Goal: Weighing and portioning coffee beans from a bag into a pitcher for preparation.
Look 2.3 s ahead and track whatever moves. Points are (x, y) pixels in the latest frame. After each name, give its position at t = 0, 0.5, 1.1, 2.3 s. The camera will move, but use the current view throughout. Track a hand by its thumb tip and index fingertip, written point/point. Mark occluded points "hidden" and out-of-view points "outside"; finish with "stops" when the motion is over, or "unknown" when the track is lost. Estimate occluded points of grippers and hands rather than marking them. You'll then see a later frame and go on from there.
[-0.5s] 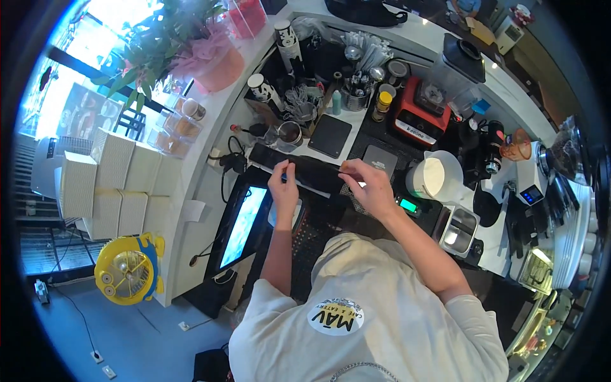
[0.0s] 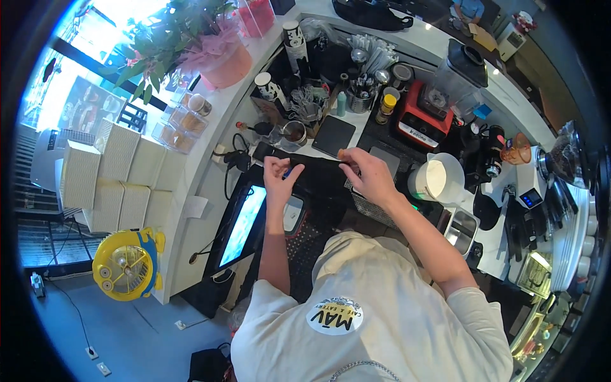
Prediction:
left hand: (300, 166)/(290, 159) (298, 168)/(294, 160) (304, 167)/(302, 161) (305, 180)/(301, 173)
right hand: (342, 169)/(343, 155) (318, 168)/(319, 161) (321, 166)/(321, 160) (338, 178)/(339, 168)

